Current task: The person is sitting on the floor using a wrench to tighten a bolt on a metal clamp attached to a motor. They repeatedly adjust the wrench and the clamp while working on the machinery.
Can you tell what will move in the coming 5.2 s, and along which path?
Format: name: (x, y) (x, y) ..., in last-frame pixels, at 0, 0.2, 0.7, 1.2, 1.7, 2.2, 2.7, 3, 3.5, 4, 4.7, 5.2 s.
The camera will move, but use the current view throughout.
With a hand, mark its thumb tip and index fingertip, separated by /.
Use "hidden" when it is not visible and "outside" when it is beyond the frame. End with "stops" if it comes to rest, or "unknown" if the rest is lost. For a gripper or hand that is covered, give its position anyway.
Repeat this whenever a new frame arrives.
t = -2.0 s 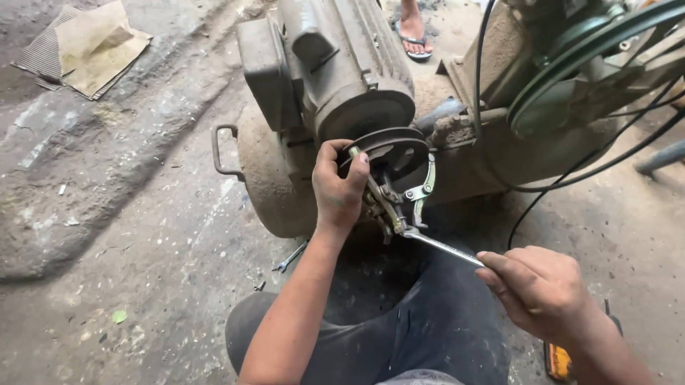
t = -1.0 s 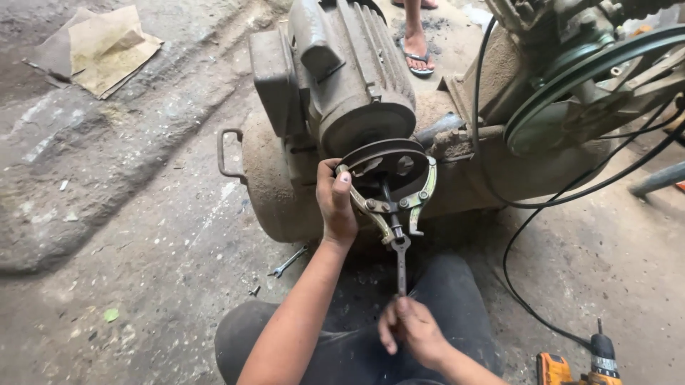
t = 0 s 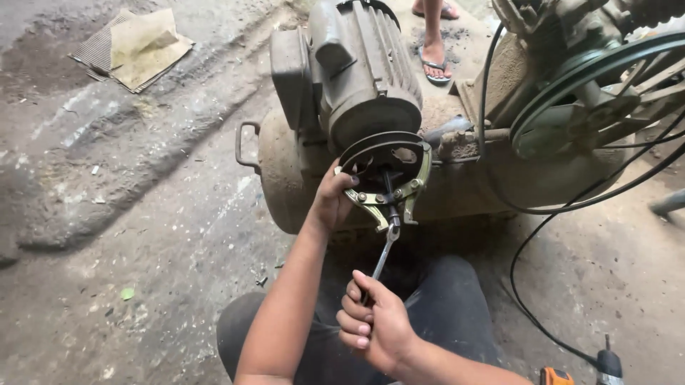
silver combination wrench: (378, 273) (384, 280) (457, 273) (447, 239) (416, 227) (426, 267) (430, 269) (419, 263) (388, 278) (429, 280) (442, 249) (432, 236)
left hand: (355, 180)/(361, 160) (358, 195)/(352, 197) (372, 201)/(369, 196) (349, 160)/(363, 140) (375, 162)/(369, 162) (353, 181)/(355, 172) (354, 181)/(354, 175) (350, 178)/(354, 172) (349, 178)/(353, 173) (350, 181)/(355, 172) (358, 169)/(354, 169) (355, 171)/(357, 166)
right hand: (355, 272)/(359, 298) (367, 285)/(372, 306) (459, 285)/(457, 268) (457, 250)/(453, 233) (451, 242)/(446, 251) (431, 282)/(432, 270) (433, 278)/(429, 288) (421, 269)/(416, 280) (380, 282)/(374, 307) (433, 289)/(422, 291) (448, 261)/(446, 241) (458, 252)/(451, 245)

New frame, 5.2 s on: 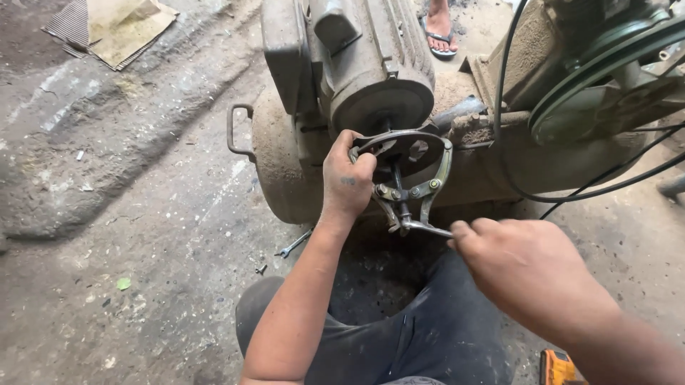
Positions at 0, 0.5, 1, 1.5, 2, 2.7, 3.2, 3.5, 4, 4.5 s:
silver combination wrench: (447, 234) (451, 253) (448, 259) (417, 272) (471, 249) (439, 276) (429, 271) (418, 272) (404, 270) (433, 272)
left hand: (362, 163)/(364, 157) (357, 171)/(359, 165) (354, 175)/(360, 167) (360, 182)/(361, 171) (353, 170)/(361, 167) (355, 177)/(361, 171) (361, 177)/(361, 167) (361, 177)/(361, 168) (357, 181)/(361, 169) (363, 184)/(367, 157)
right hand: (476, 253)/(468, 245) (457, 266)/(460, 257) (450, 269)/(449, 268) (411, 277)/(408, 281) (489, 269)/(491, 246) (443, 288)/(436, 282) (429, 278)/(425, 271) (414, 283)/(411, 275) (412, 263)/(401, 295) (428, 284)/(430, 293)

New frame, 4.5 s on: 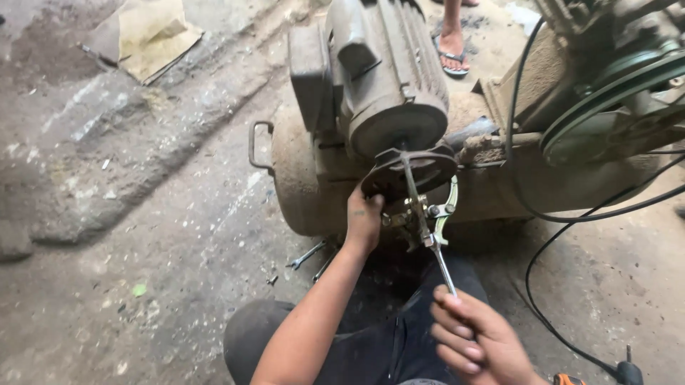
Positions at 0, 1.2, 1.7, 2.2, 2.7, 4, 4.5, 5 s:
silver combination wrench: (451, 287) (452, 294) (444, 281) (439, 275) (445, 272) (447, 281) (443, 291) (439, 273)
small dark motor pulley: (409, 174) (417, 171) (421, 170) (425, 167) (424, 166) (417, 167) (413, 172) (421, 163)
left hand: (380, 199)/(385, 173) (414, 172)/(409, 153) (419, 168)/(412, 148) (419, 168)/(409, 143) (414, 170)/(408, 143) (416, 164)/(404, 144) (386, 174)/(379, 168) (368, 163)/(386, 147)
right hand: (445, 298)/(447, 307) (452, 302)/(437, 282) (445, 306)/(450, 265) (444, 308)/(448, 265) (448, 293)/(454, 268) (444, 290)/(448, 273) (444, 280)/(425, 285) (441, 275)/(438, 297)

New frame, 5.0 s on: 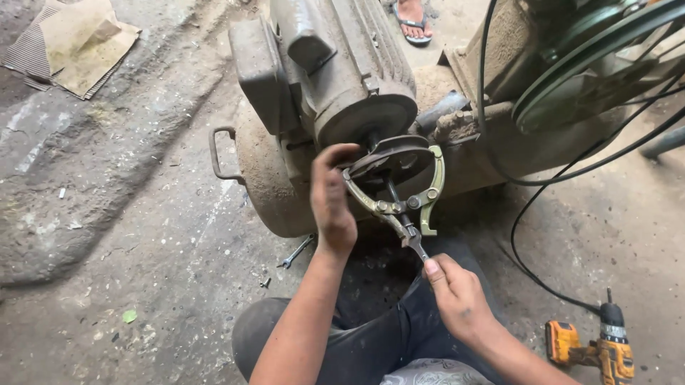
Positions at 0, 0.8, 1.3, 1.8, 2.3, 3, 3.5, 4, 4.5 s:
silver combination wrench: (427, 261) (400, 284) (428, 268) (417, 268) (453, 279) (450, 252) (448, 259) (445, 265) (443, 271)
left hand: (333, 173)/(351, 148) (346, 195)/(348, 182) (394, 186)/(361, 148) (357, 198)/(338, 169) (351, 201)/(344, 181) (363, 195)/(348, 161) (378, 190)/(359, 150) (369, 191)/(354, 152) (358, 199)/(347, 168)
right hand: (429, 263)/(429, 284) (406, 255)/(406, 304) (432, 275)/(428, 274) (411, 275)/(424, 296) (459, 293)/(452, 280) (483, 276)/(464, 243) (455, 237)/(455, 257) (417, 229)/(422, 239) (447, 281)/(444, 270)

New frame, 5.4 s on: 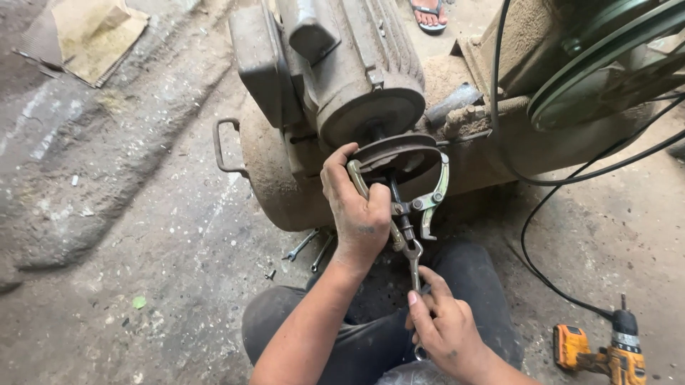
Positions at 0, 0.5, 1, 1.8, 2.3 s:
left hand: (372, 191)/(356, 151) (381, 188)/(361, 144) (369, 189)/(352, 149) (360, 246)/(358, 240) (400, 240)/(423, 242)
right hand: (413, 297)/(417, 268) (411, 287)/(412, 263) (414, 250)/(402, 268) (416, 251)/(404, 269) (416, 302)/(407, 305)

